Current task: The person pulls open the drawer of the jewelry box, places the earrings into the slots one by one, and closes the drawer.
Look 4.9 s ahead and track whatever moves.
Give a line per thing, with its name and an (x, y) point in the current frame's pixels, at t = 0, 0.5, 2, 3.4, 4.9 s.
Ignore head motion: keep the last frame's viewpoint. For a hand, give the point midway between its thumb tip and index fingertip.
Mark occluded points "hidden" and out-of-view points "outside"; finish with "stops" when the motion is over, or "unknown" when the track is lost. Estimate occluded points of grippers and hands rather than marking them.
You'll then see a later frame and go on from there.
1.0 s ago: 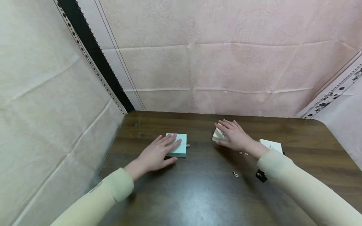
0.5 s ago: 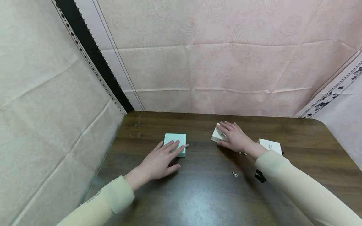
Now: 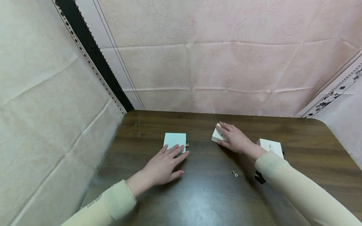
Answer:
white drawer jewelry box: (219, 135) (216, 140) (212, 147) stops
left hand: (185, 162) (188, 166) (206, 163) (217, 150) unknown
right hand: (217, 134) (212, 140) (214, 144) (228, 145) (223, 148)

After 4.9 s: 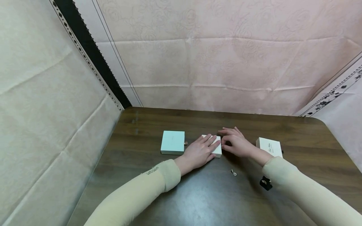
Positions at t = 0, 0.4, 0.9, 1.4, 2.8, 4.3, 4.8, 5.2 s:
right hand: (222, 147) (223, 148) (227, 147) (230, 148) (238, 156) (232, 171) stops

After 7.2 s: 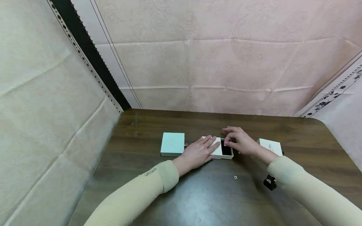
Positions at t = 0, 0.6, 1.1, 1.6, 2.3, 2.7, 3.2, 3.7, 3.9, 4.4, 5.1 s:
right hand: (225, 144) (224, 144) (224, 144) (224, 145) (224, 144) (225, 144) (230, 148) (232, 160) (233, 164) (234, 171) (236, 175)

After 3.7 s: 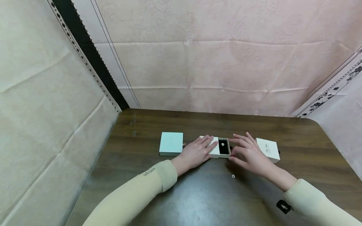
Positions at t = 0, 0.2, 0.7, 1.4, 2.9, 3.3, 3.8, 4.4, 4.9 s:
small ring-shaped earring: (233, 176) (233, 176) (233, 176) (233, 176) hidden (234, 178) (233, 177) (234, 163) (229, 151)
right hand: (230, 159) (231, 163) (232, 170) (233, 173) (232, 177) (234, 177) (233, 178) (234, 164) (229, 152)

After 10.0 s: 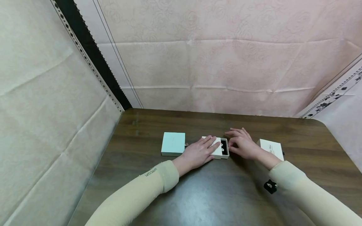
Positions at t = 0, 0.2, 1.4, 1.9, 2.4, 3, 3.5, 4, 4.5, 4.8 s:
right hand: (228, 150) (227, 149) (226, 147) (237, 144) (248, 144) (249, 149) (243, 153) (240, 154) (240, 155) (240, 158)

